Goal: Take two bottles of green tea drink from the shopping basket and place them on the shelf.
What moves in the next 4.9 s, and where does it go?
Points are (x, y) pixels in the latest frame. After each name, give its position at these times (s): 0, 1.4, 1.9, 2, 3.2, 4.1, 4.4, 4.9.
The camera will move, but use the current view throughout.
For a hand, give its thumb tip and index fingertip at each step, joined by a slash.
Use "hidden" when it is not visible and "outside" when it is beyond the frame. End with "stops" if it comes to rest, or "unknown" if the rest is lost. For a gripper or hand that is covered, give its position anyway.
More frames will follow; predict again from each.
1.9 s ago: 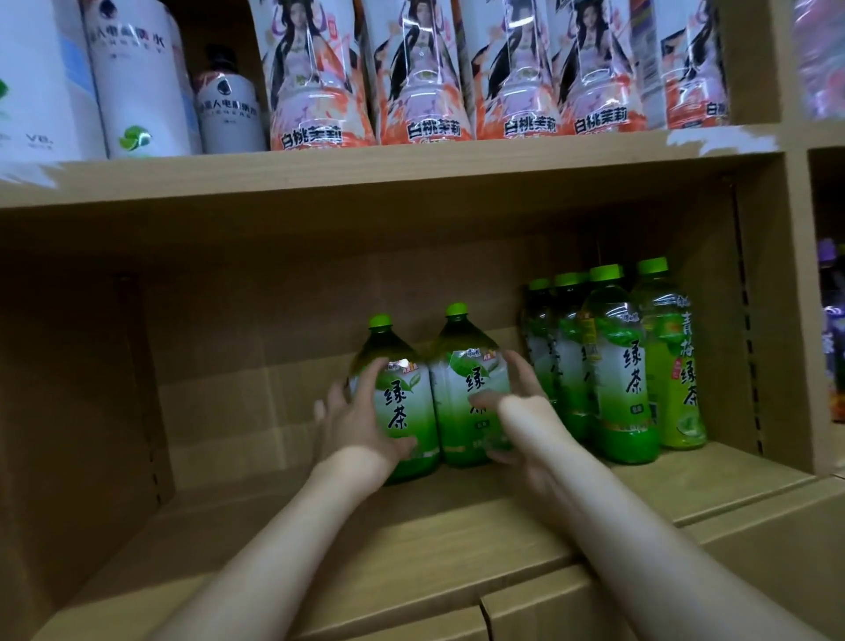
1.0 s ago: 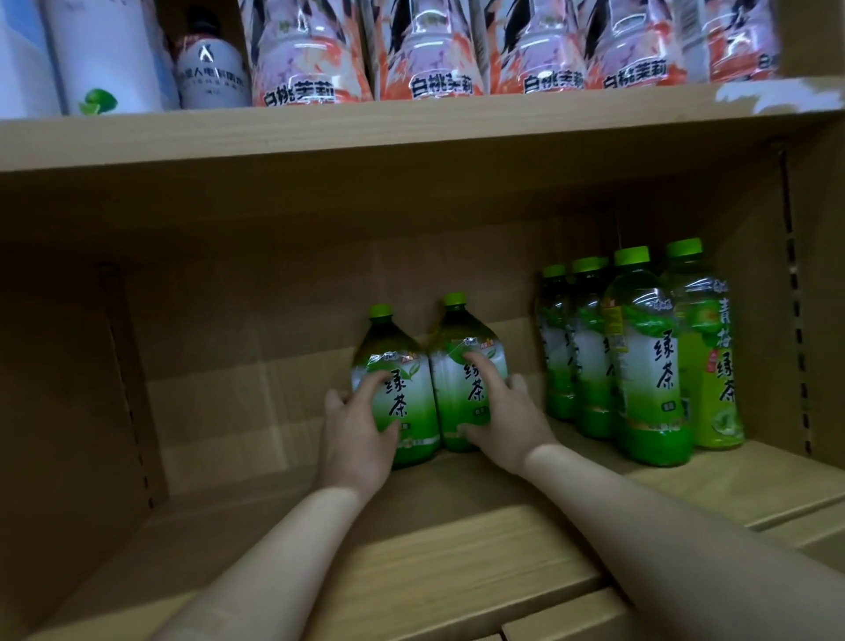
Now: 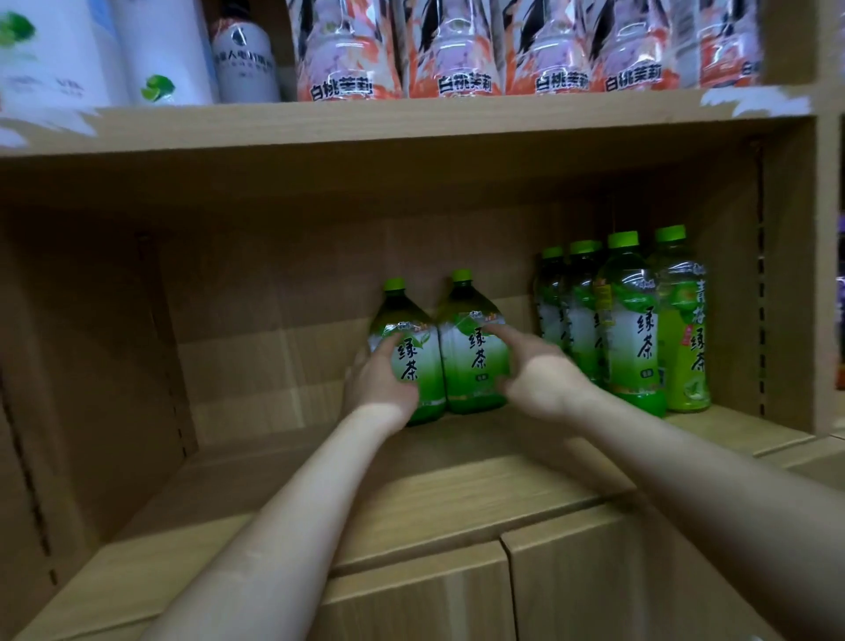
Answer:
green plum tea bottle: hidden hidden hidden hidden hidden outside (632, 412) (490, 392)
green plum tea bottle: hidden hidden hidden hidden hidden hidden outside (629, 376)

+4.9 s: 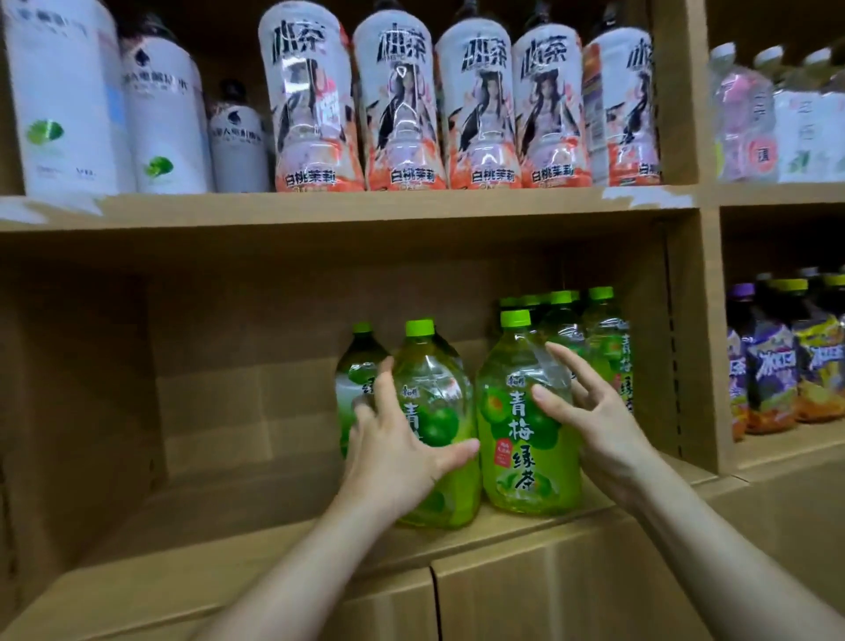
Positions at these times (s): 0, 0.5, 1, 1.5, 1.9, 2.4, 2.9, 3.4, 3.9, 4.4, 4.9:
large green tea bottle with white-green label: (360, 390) (360, 390) (368, 398) (233, 446) (136, 450) (127, 446) (148, 447) (192, 458) (118, 454) stops
large green tea bottle with white-green label: (449, 357) (449, 357) (449, 357) (449, 357) (449, 357) (449, 357) (449, 357) (449, 357) (449, 357) (424, 381) (333, 417)
green plum tea bottle: (528, 420) (497, 398) stops
left hand: (480, 443)/(390, 352) (412, 373)/(374, 338) (401, 363)/(382, 335) (279, 402)/(274, 365) (147, 466)/(187, 410) (153, 499)/(176, 424) (164, 461)/(87, 416) (220, 477)/(157, 399) (268, 438)/(279, 380) (431, 375)/(409, 348) (345, 403)/(324, 377)
right hand: (526, 400)/(537, 344) (425, 410)/(409, 354) (404, 466)/(404, 416) (235, 465)/(274, 399) (171, 472)/(184, 432) (195, 482)/(175, 437) (137, 460)/(176, 422) (206, 464)/(224, 374) (295, 397)/(298, 337) (399, 400)/(429, 303) (348, 411)/(358, 329)

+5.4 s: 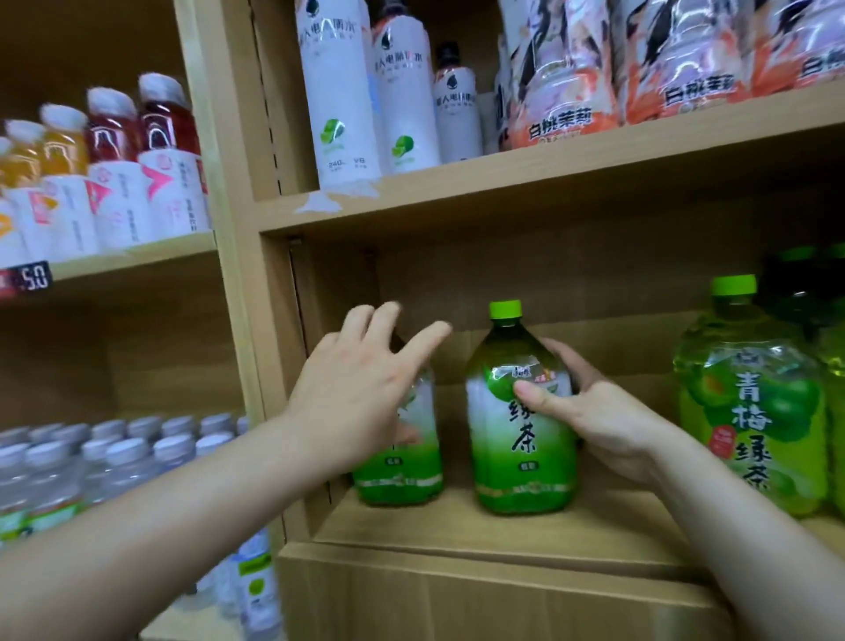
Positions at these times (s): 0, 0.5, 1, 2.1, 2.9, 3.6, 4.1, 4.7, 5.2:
large green tea bottle with white-green label: (399, 426) (437, 373) stops
large green tea bottle with white-green label: (520, 416) (436, 442) (391, 431) (401, 391) stops
green plum tea bottle: (750, 403) (750, 403) (750, 403) (750, 403) (753, 402) (606, 393) (530, 372) (526, 370) (543, 366)
green plum tea bottle: (834, 397) (834, 397) (834, 397) (834, 397) (834, 397) (700, 392) (599, 372) (597, 366) (632, 367)
left hand: (425, 426)/(446, 311) (436, 504)/(399, 381) (394, 490)/(378, 359) (397, 440)/(432, 392) (791, 450)/(673, 355) (626, 435)/(559, 367) (538, 402)/(496, 332) (527, 396)/(519, 335) (670, 366)/(677, 340)
right hand: (516, 395)/(519, 340) (410, 425)/(440, 359) (356, 439)/(413, 361) (452, 438)/(450, 380) (786, 432)/(783, 326) (663, 414)/(771, 320) (588, 397)/(638, 318) (593, 396)/(603, 325) (779, 415)/(743, 367)

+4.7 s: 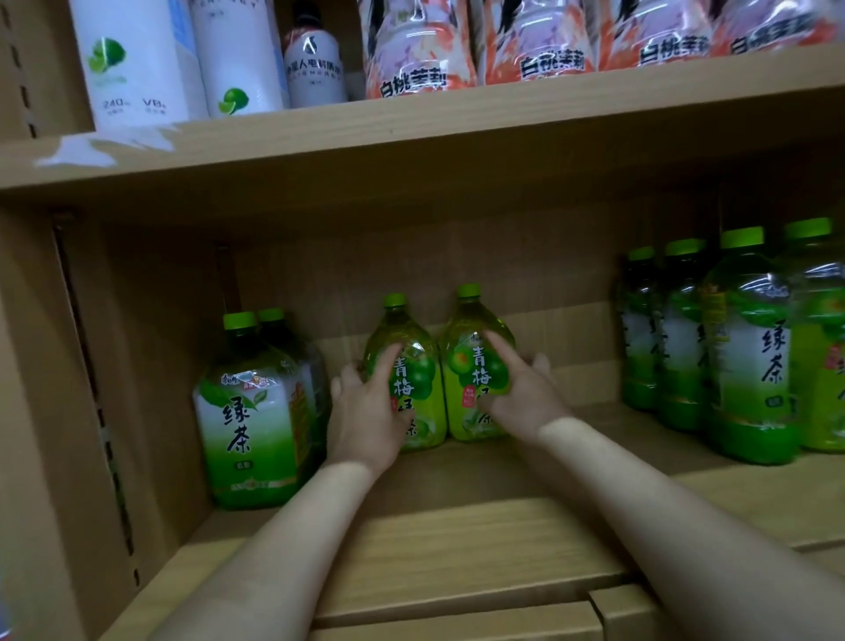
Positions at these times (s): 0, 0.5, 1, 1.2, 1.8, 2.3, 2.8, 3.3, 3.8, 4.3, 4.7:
left hand: (408, 406)/(397, 338) (540, 362)/(546, 335) unknown
right hand: (474, 399)/(482, 324) (638, 407)/(604, 360) unknown

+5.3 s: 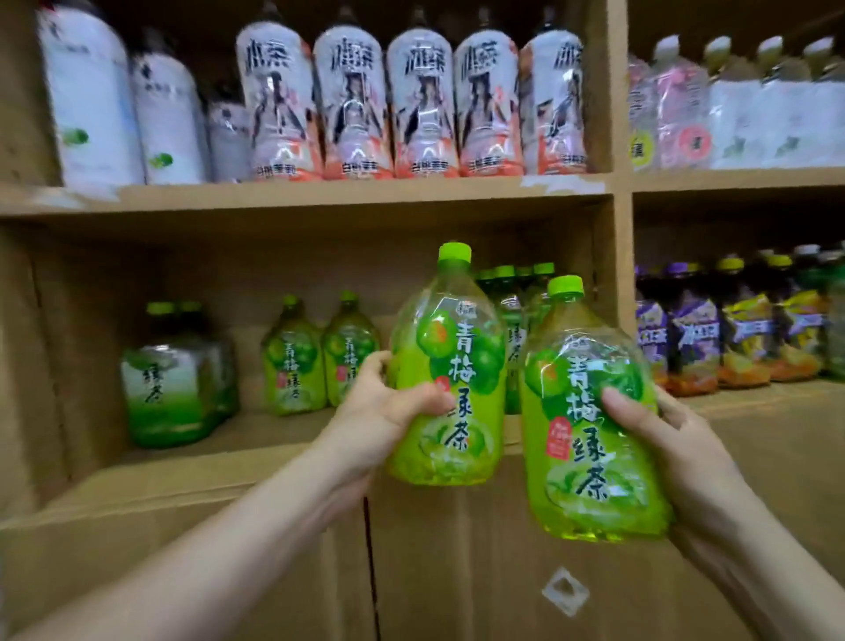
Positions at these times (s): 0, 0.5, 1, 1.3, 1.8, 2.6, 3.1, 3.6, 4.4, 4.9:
green plum tea bottle: (590, 416) (410, 369) (380, 373) (392, 368) (395, 354) (396, 344) (400, 346) (400, 346) hidden hidden
green plum tea bottle: (449, 373) (290, 382) (271, 363) (271, 363) (271, 363) (288, 368) (279, 362) (273, 355) hidden hidden
left hand: (452, 409)/(426, 359) (299, 421)/(281, 381) (337, 409)/(362, 362) (356, 396)/(381, 363) (320, 380)/(323, 318) (319, 381)/(286, 314) (296, 383)/(262, 336) (335, 356)/(348, 336) unknown
right hand: (603, 408)/(577, 382) (408, 360)/(420, 336) (377, 384)/(392, 342) (393, 372)/(422, 322) (376, 380)/(421, 313) (391, 379)/(407, 323) (302, 405)/(310, 329) (385, 382)/(364, 337) unknown

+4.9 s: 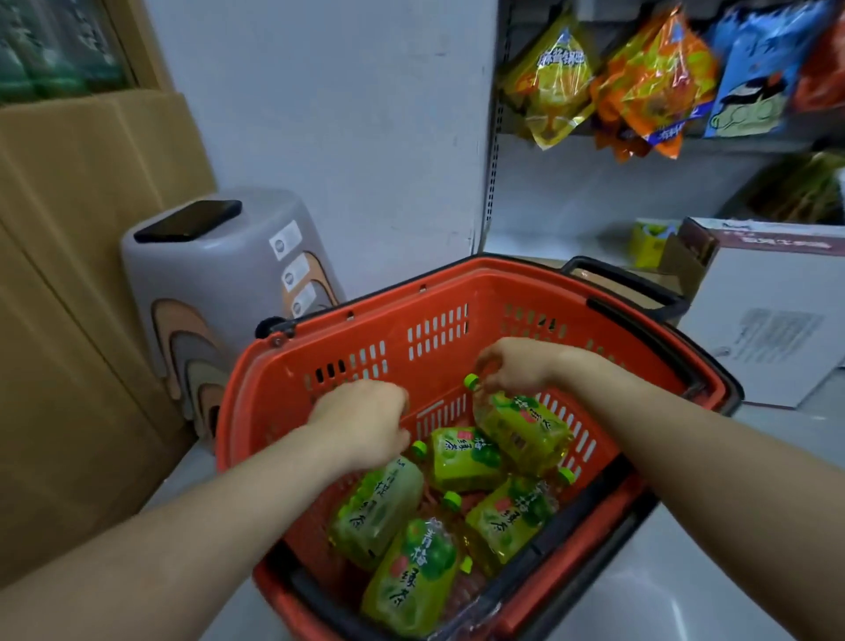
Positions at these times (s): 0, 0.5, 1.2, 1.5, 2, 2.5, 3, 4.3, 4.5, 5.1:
green plum tea bottle: (523, 426) (528, 427) (517, 350) (514, 351) (523, 349) (485, 314) (92, 203) hidden hidden hidden
pale green grape tea bottle: (379, 505) (379, 505) (379, 505) (391, 501) (397, 471) (379, 301) outside hidden hidden hidden
left hand: (403, 428)/(402, 409) (530, 392)/(502, 411) (437, 372)/(426, 390) (416, 493)/(370, 468) (424, 471)/(388, 425) (399, 275)/(326, 257) outside unknown
right hand: (484, 388)/(475, 373) (552, 313)/(545, 303) (492, 314)/(503, 300) (491, 309)/(500, 296) (511, 302)/(514, 287) (487, 257)/(465, 261) (25, 65)/(116, 63) unknown

